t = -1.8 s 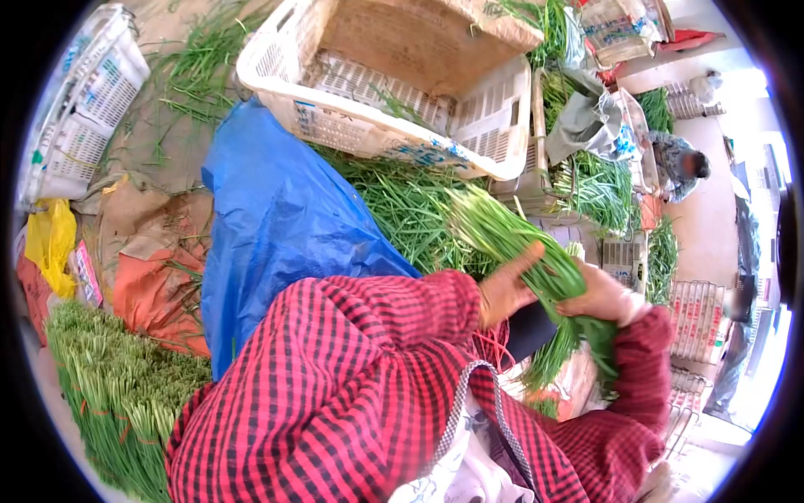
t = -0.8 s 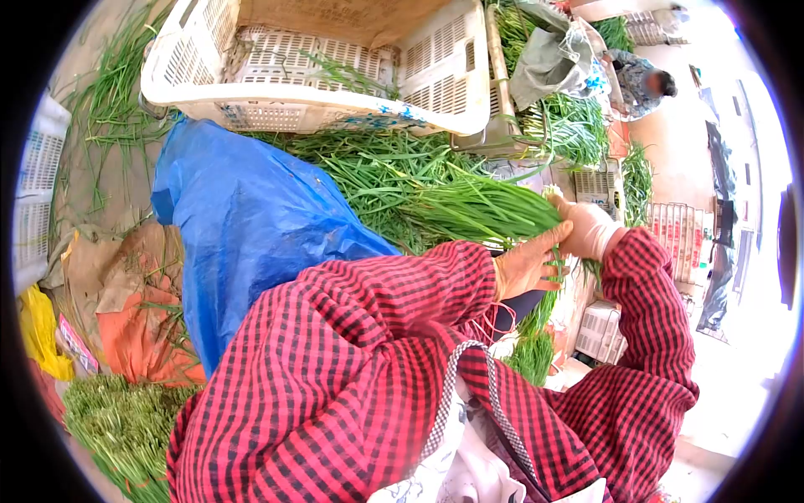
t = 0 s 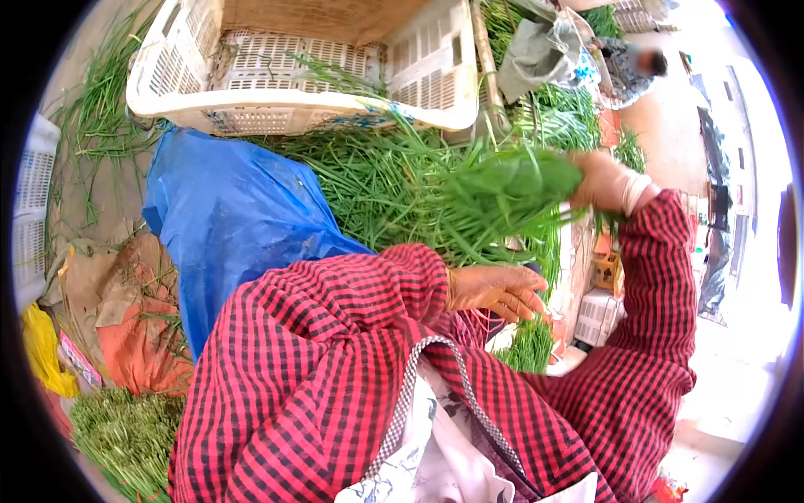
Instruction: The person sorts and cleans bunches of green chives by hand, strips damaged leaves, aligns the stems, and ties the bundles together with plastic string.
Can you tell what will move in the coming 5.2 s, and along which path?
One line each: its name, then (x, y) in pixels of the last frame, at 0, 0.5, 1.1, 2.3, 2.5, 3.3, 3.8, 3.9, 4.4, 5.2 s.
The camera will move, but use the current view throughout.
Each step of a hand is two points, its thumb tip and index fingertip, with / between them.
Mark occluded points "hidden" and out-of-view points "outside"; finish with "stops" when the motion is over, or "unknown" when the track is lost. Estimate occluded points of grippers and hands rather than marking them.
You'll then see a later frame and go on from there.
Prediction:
bunch of green chives: (509, 189) (490, 203) (492, 227) (394, 197) (397, 197) (340, 189) (317, 193) (317, 195) (322, 206) (338, 203)
left hand: (539, 276)/(542, 289) (489, 186)/(524, 209) (503, 244)/(506, 254) (374, 321)/(368, 289) (374, 318)/(368, 289) (336, 331)/(326, 293) (305, 327)/(303, 301) (305, 322)/(304, 296) (312, 332)/(309, 296) (326, 321)/(316, 280)
right hand: (570, 211)/(561, 185) (514, 258)/(525, 223) (516, 259)/(497, 243) (435, 123)/(432, 120) (438, 118)/(433, 115) (440, 197)/(447, 145) (434, 179)/(421, 170) (435, 183)/(422, 179) (476, 149)/(482, 135) (443, 195)/(444, 165)

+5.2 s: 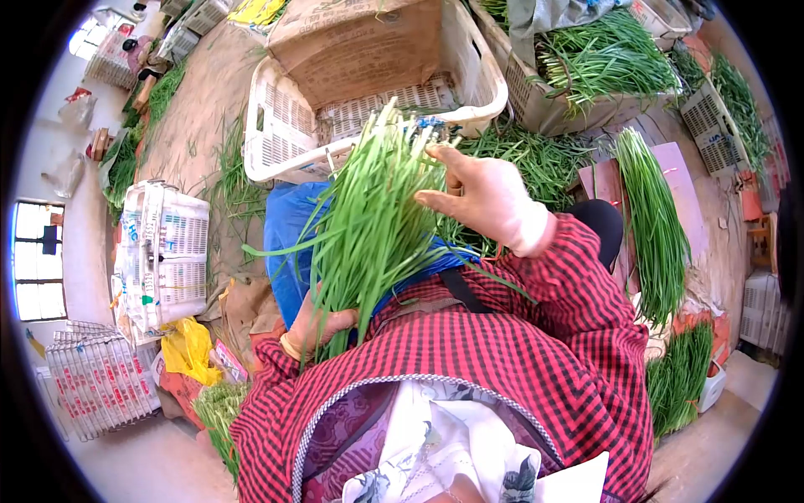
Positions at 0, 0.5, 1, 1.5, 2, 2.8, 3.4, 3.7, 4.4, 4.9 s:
bunch of green chives: (367, 224) (369, 223) (377, 221) (382, 216) (383, 218) (384, 244) (377, 241) (367, 229) (361, 240) (351, 249)
left hand: (359, 316)/(359, 285) (354, 313)/(353, 284) (363, 313)/(364, 277) (363, 319)/(364, 284) (360, 313)/(358, 279) (355, 298)/(352, 250) (331, 283)/(328, 238) (325, 275)/(314, 233) (301, 278)/(313, 237) (304, 278)/(325, 239)
right hand: (425, 196)/(434, 167) (517, 118)/(512, 121) (435, 166)/(438, 176) (494, 138)/(493, 118) (512, 128)/(514, 120) (439, 207)/(437, 148) (523, 159)/(515, 167) (522, 162)/(524, 148) (506, 241)/(505, 234) (381, 209)/(390, 200)

